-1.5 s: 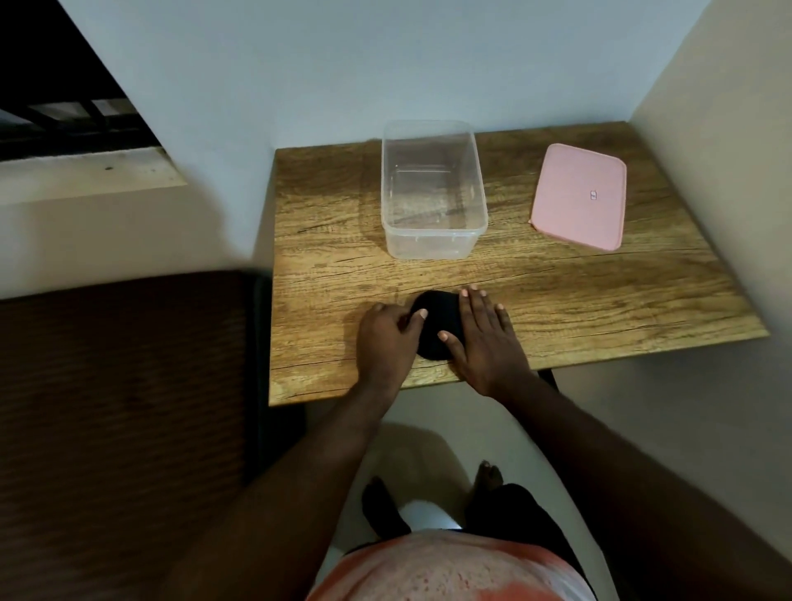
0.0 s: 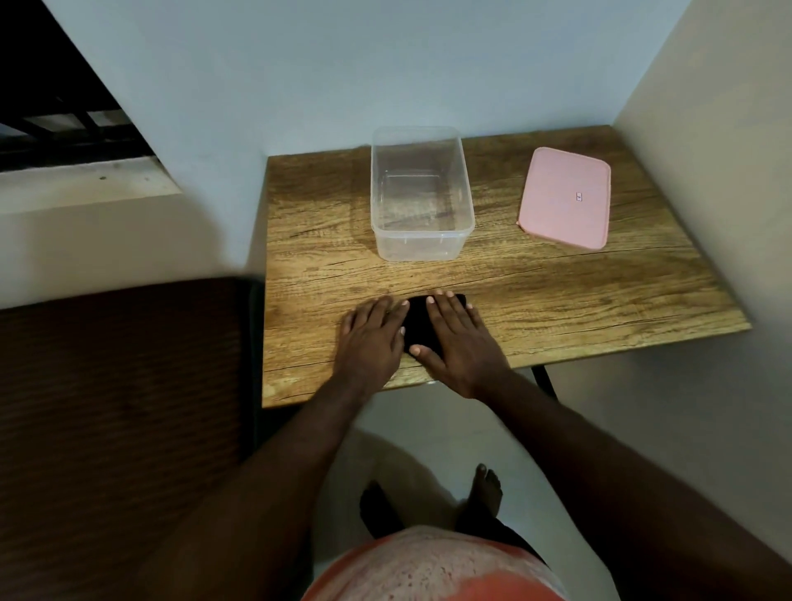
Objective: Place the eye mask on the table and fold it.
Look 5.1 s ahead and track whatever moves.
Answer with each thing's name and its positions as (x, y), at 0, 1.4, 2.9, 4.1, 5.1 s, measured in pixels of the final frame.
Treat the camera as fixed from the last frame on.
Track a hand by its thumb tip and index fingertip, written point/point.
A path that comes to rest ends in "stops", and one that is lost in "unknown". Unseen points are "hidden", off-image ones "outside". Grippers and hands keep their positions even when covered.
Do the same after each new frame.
black eye mask: (426, 326) (432, 328) (411, 327) stops
transparent plastic box: (421, 196) (421, 196) (421, 196) (439, 206) (437, 209)
left hand: (399, 329)/(402, 300) (411, 342)/(423, 310) (389, 297)/(382, 314) (369, 212)/(355, 213) (382, 289)/(370, 286)
right hand: (415, 344)/(433, 298) (435, 368)/(446, 307) (439, 305)/(446, 306) (442, 252)/(434, 227) (415, 313)/(409, 291)

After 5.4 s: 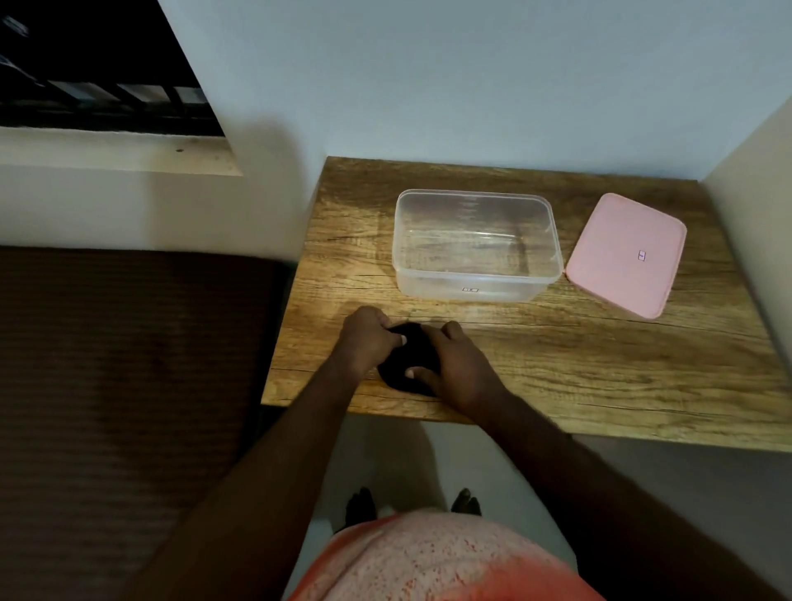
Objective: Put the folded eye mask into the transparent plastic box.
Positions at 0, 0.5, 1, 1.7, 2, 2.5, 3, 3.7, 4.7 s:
black eye mask: (411, 359) (417, 356) (415, 314) (453, 238) (449, 231) (428, 257) (418, 257) stops
left hand: (404, 340)/(392, 331) (411, 338)/(416, 332) (404, 274)/(402, 268) (445, 198)/(444, 198) (428, 197)/(435, 189) (390, 209)/(387, 194) (389, 208)/(391, 195) (391, 212)/(393, 199) (631, 316)/(626, 286)
right hand: (409, 370)/(420, 324) (416, 346)/(440, 302) (427, 290)/(430, 295) (467, 197)/(463, 195) (461, 205)/(458, 186) (440, 238)/(456, 221) (415, 275)/(413, 236) (408, 281)/(408, 241) (649, 299)/(657, 299)

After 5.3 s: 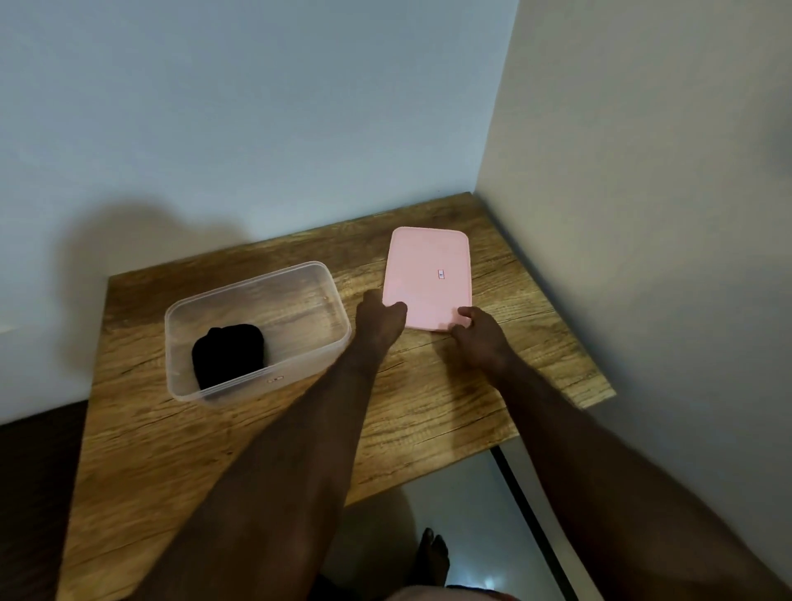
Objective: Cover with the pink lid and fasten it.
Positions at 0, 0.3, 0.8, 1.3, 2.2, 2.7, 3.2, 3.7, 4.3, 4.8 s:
transparent plastic box: (257, 333) (257, 333) (257, 333) (257, 333) (267, 358) (252, 357) (253, 358) (252, 357) (205, 357) (206, 353)
pink lid: (428, 278) (432, 287) (392, 274) (259, 319) (275, 326) (259, 329) (257, 328) (256, 328) (211, 330) (212, 327)
left hand: (403, 310)/(381, 297) (404, 315)/(395, 309) (377, 328)/(369, 312) (111, 327)/(116, 323) (170, 363)/(178, 367) (143, 361)/(154, 362) (145, 358)/(156, 370) (138, 365)/(148, 384) (238, 388)/(255, 406) (232, 382)/(256, 402)
right hand: (449, 325)/(459, 312) (472, 322)/(473, 321) (425, 312)/(436, 306) (307, 292)/(333, 280) (335, 292)/(336, 268) (328, 307)/(331, 284) (328, 314)/(331, 286) (334, 324)/(339, 323) (243, 388)/(244, 417) (250, 382)/(247, 406)

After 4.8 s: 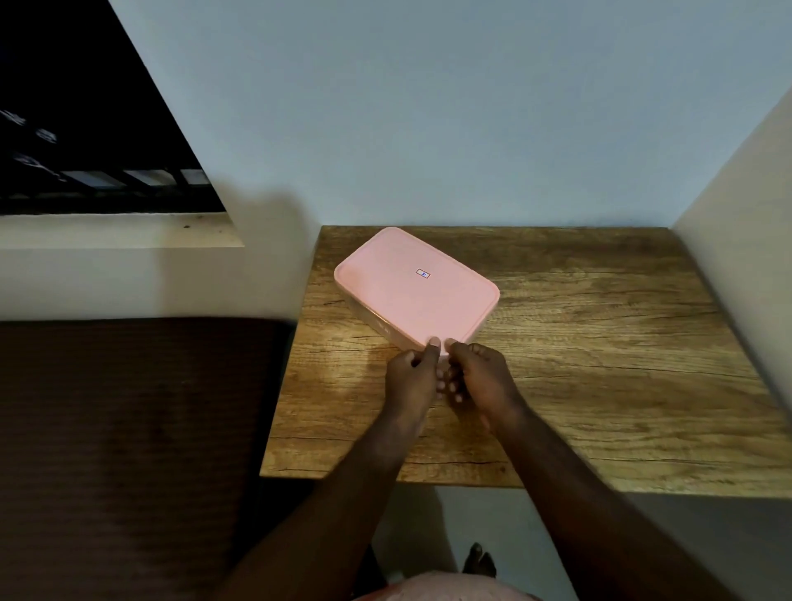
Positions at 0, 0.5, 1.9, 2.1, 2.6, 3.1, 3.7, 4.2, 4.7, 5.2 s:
transparent plastic box: (417, 307) (474, 339) (450, 316) (449, 316) (447, 313) (441, 328) (451, 328) (450, 325) (437, 324) (438, 322)
pink lid: (417, 288) (475, 321) (451, 297) (450, 296) (448, 294) (442, 308) (451, 309) (449, 306) (438, 303) (438, 299)
left hand: (435, 338)/(444, 362) (407, 319)/(401, 348) (430, 352)/(429, 370) (421, 337)/(419, 356) (427, 338)/(427, 363) (390, 340)/(398, 369) (394, 343)/(398, 369) (393, 339)/(396, 364) (420, 352)/(394, 304) (421, 340)/(387, 291)
right hand: (450, 343)/(440, 363) (521, 328)/(507, 347) (529, 330)/(524, 348) (456, 349)/(442, 388) (434, 346)/(420, 370) (524, 328)/(518, 349) (413, 345)/(398, 381) (408, 347)/(393, 378) (463, 349)/(487, 316) (459, 340)/(492, 300)

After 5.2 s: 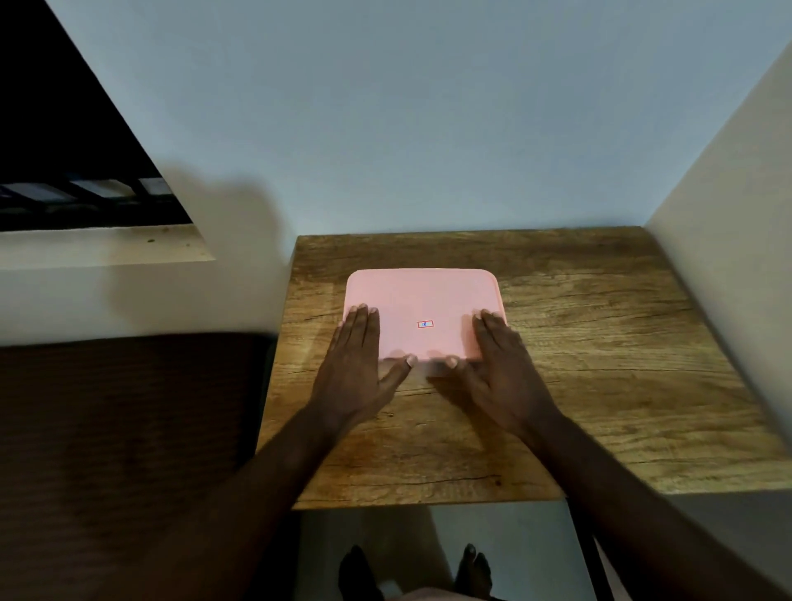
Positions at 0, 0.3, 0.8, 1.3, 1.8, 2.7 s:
transparent plastic box: (424, 335) (424, 335) (424, 335) (422, 333) (376, 282) (356, 249)
pink lid: (424, 313) (425, 311) (425, 312) (422, 311) (374, 260) (353, 228)
left hand: (409, 357)/(371, 306) (408, 308)/(371, 269) (410, 309)/(373, 268) (405, 366)/(403, 325) (329, 304)/(339, 283) (305, 269)/(320, 248)
right hand: (449, 356)/(479, 310) (440, 301)/(477, 267) (439, 301)/(477, 266) (436, 362)/(445, 321) (402, 311)/(395, 266) (379, 260)/(370, 230)

